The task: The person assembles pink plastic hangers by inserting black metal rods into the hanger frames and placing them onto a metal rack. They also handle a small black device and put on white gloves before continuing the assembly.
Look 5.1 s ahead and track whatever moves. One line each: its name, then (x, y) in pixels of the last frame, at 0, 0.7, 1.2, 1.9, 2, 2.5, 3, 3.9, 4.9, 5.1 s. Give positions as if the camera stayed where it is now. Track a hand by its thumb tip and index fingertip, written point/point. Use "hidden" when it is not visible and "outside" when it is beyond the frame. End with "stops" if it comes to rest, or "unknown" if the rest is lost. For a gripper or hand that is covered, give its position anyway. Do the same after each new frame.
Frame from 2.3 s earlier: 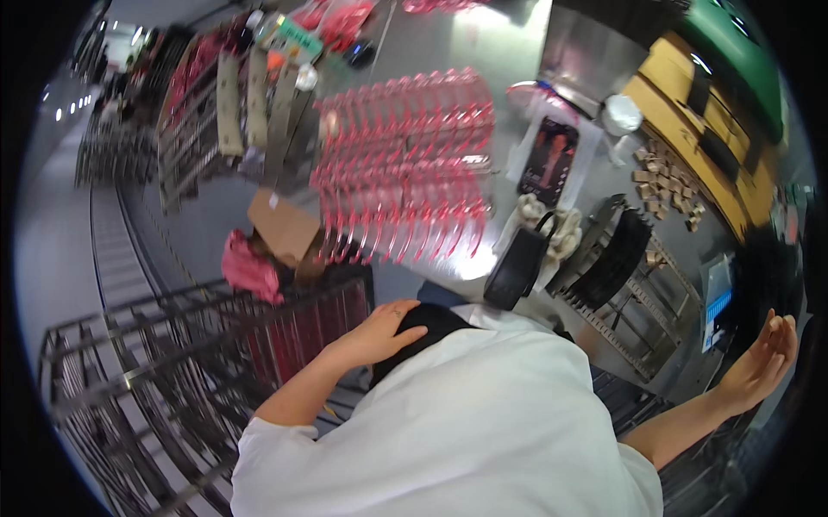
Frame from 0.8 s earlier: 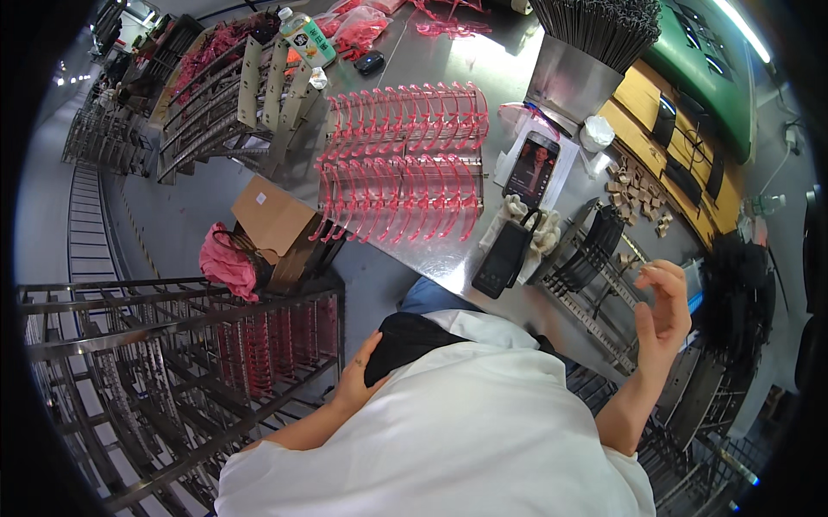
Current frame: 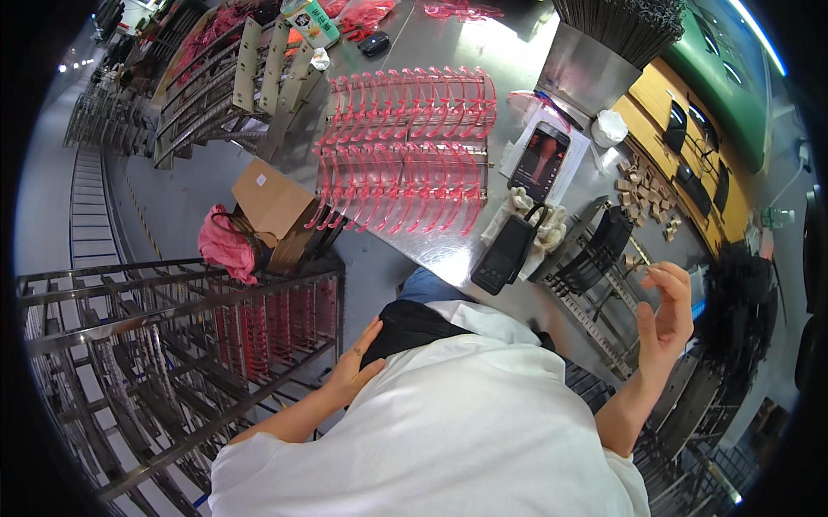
pink glasses molding with curved sprue: hidden hidden hidden hidden hidden (445, 15) (433, 30) (436, 38) stops
pink plastic lens piece: hidden hidden hidden (480, 14) (480, 14) (480, 14) (481, 52) stops
left hand: (385, 362)/(379, 320) (384, 360)/(380, 318) (387, 355)/(395, 314) (449, 10)/outside outside (441, 7)/outside (439, 49)/(431, 31) (486, 0)/outside unknown
right hand: (636, 303)/(651, 273) (630, 301)/(646, 274) (638, 297)/(651, 272) (672, 239)/(676, 230) (673, 233)/(677, 227) (659, 207)/(664, 203) (657, 205)/(661, 199) (672, 219)/(677, 211) unknown

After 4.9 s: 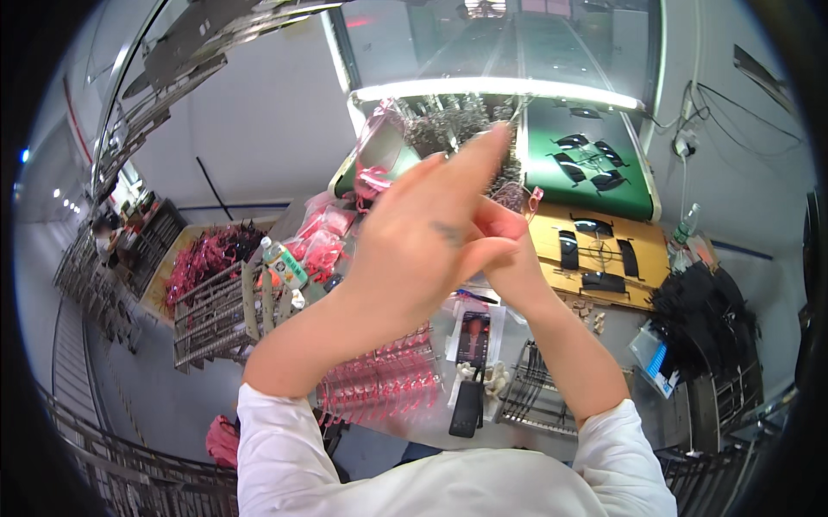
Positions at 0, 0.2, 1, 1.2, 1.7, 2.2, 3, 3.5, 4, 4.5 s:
pink glasses molding with curved sprue: (388, 174) (467, 200) (545, 215) (557, 210) (582, 88) (512, 100) (456, 231) (406, 347) (339, 346) (348, 343)
pink glasses front: hidden hidden hidden hidden hidden hidden hidden hidden (458, 368) (445, 379)
left hand: (504, 257)/(498, 134) (461, 276)/(424, 182) (464, 234)/(448, 157) (478, 219)/(469, 153) (455, 187)/(457, 145) (504, 223)/(505, 163) (432, 277)/(421, 235) (412, 384)/(409, 363) (332, 370)/(343, 378) (344, 375)/(350, 382)
right hand: (445, 228)/(432, 194) (483, 217)/(450, 192) (585, 248)/(552, 213) (591, 238)/(565, 208) (615, 129)/(600, 114) (578, 137)/(523, 106) (476, 260)/(472, 235) (446, 347)/(420, 361) (459, 363)/(456, 354) (436, 372)/(446, 358)

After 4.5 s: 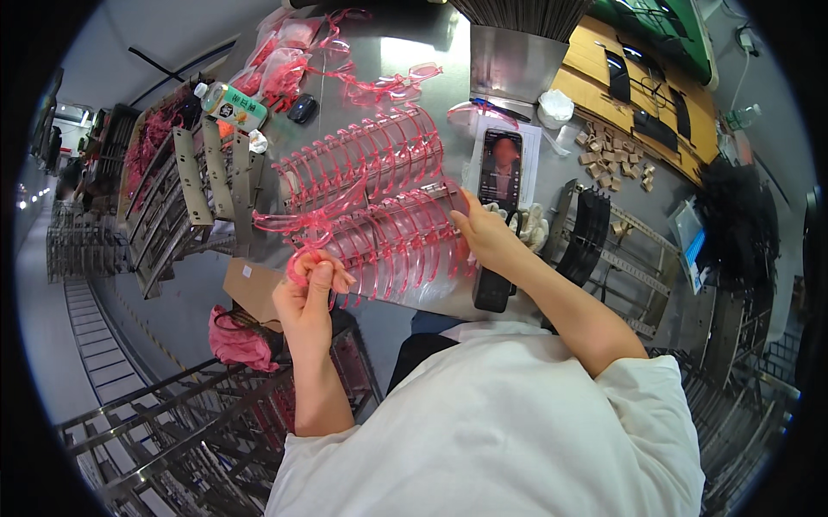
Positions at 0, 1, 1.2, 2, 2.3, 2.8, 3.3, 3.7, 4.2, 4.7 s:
pink glasses molding with curved sprue: (335, 36) (335, 36) (335, 36) (335, 36) (335, 36) (337, 28) outside outside hidden hidden
left hand: (323, 260)/(335, 266) (318, 250)/(348, 267) (317, 254)/(347, 270) (208, 80)/(202, 69) (325, 59)/(321, 43) (325, 59)/(329, 50) (281, 49)/(277, 4) (423, 112)/(449, 13) (559, 155)/(679, 9) unknown
right hand: (451, 218)/(462, 194) (502, 114)/(498, 104) (497, 133)/(494, 125) (504, 141)/(507, 126) (538, 162)/(535, 151) (560, 163)/(556, 151) (566, 188)/(564, 170) (592, 175)/(631, 89) (645, 133)/(721, 70) unknown

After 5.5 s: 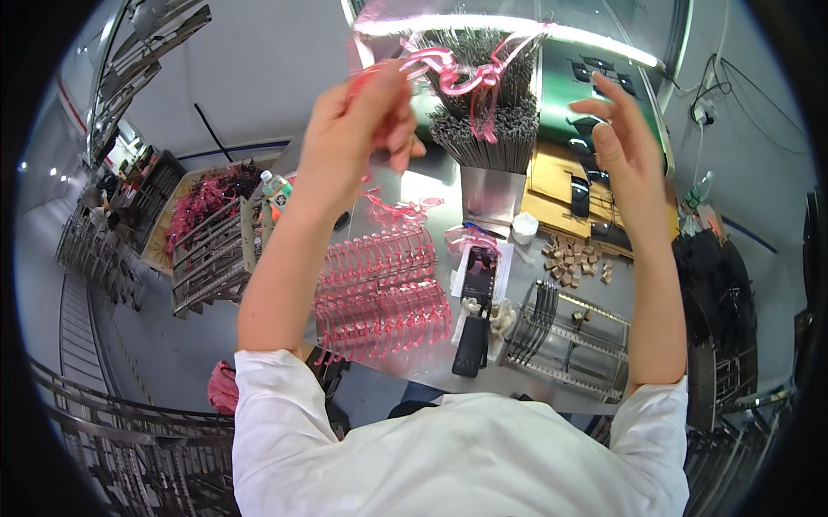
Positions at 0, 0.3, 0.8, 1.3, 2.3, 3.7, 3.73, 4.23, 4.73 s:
pink glasses molding with curved sprue: (433, 67) (463, 156) (366, 162) (305, 223) hidden hidden hidden hidden hidden
pink glasses molding with curved sprue: (376, 207) (376, 207) (376, 207) (376, 207) (373, 204) (506, 173) (507, 173) (517, 20) outside
left hand: (380, 59)/(403, 112) (339, 135)/(400, 154) (374, 175)/(390, 192) (301, 252)/(318, 270) (377, 221)/(360, 199) (448, 267)/(455, 234) (449, 266)/(457, 231) (449, 133)/(433, 64) (448, 91)/(432, 0)
right hand: (584, 123)/(595, 78) (535, 154)/(481, 150) (496, 177)/(492, 160) (479, 272)/(478, 264) (480, 258)/(480, 249) (518, 258)/(546, 203) (520, 259)/(548, 205) (543, 152)/(576, 84) (557, 116)/(591, 49)

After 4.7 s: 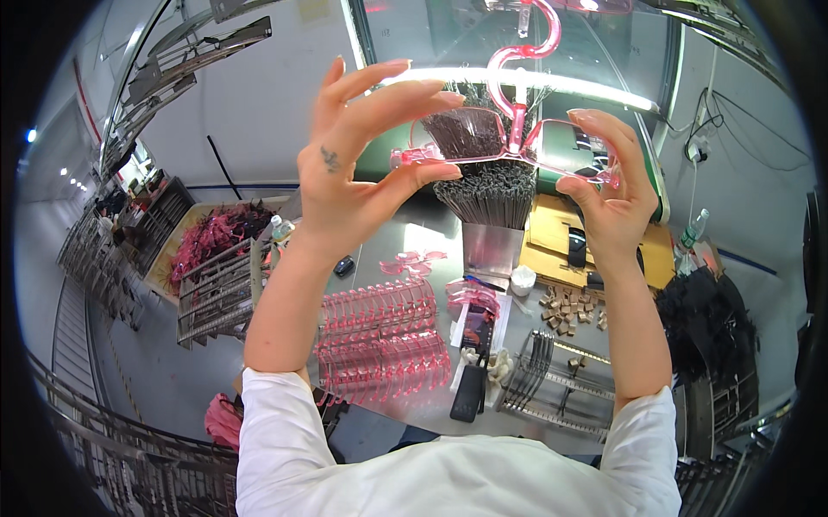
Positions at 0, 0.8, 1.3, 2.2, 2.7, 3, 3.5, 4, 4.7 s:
pink glasses molding with curved sprue: (520, 58) (478, 184) (488, 248) (389, 247) (225, 174) hidden hidden hidden hidden
pink plastic lens piece: (413, 262) (413, 262) (413, 262) (413, 262) (413, 262) (413, 262) (427, 260) (415, 266) (261, 150)
left hand: (450, 166)/(437, 87) (482, 245)/(458, 160) (425, 268)/(466, 232) (389, 269)/(403, 280) (220, 178)/(208, 173) (314, 241)/(307, 229) (409, 281)/(422, 252) (400, 278)/(399, 266) (237, 144)/(236, 122)
right hand: (546, 185)/(577, 119) (488, 293)/(512, 230) (620, 207)/(534, 205) (535, 252)/(530, 232) (487, 272)/(489, 268) (481, 281)/(480, 276) (482, 287)/(486, 279) (547, 294)/(548, 285) (582, 227)/(597, 203)

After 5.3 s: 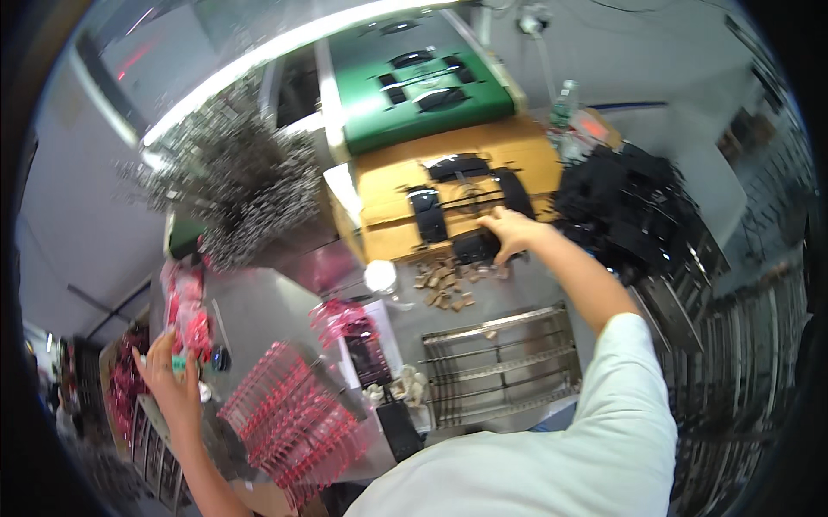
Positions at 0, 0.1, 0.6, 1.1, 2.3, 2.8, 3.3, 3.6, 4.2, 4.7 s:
black power bank with cable: (399, 430) (399, 430) (399, 430) (399, 430) (408, 453) (406, 446) (418, 467) (418, 473) (425, 479) (423, 483)
black lens cluster: (485, 200) (483, 205) (488, 180) (633, 208) hidden hidden hidden hidden hidden hidden
left hand: (184, 355)/(169, 331) (190, 368)/(175, 344) outside (600, 462)/(595, 453) (419, 469)/(372, 430) (420, 469)/(385, 429) (421, 497)/(398, 445) (415, 503)/(413, 447) (422, 497)/(429, 441) (422, 501)/(425, 442)
right hand: (505, 261)/(479, 221) (499, 265)/(471, 221) (513, 220)/(488, 169) (654, 222)/(650, 183) (432, 474)/(423, 436) (436, 454)/(433, 450) (495, 371)/(469, 385) (460, 438)/(459, 435) (454, 481)/(445, 474) (486, 454)/(478, 459)

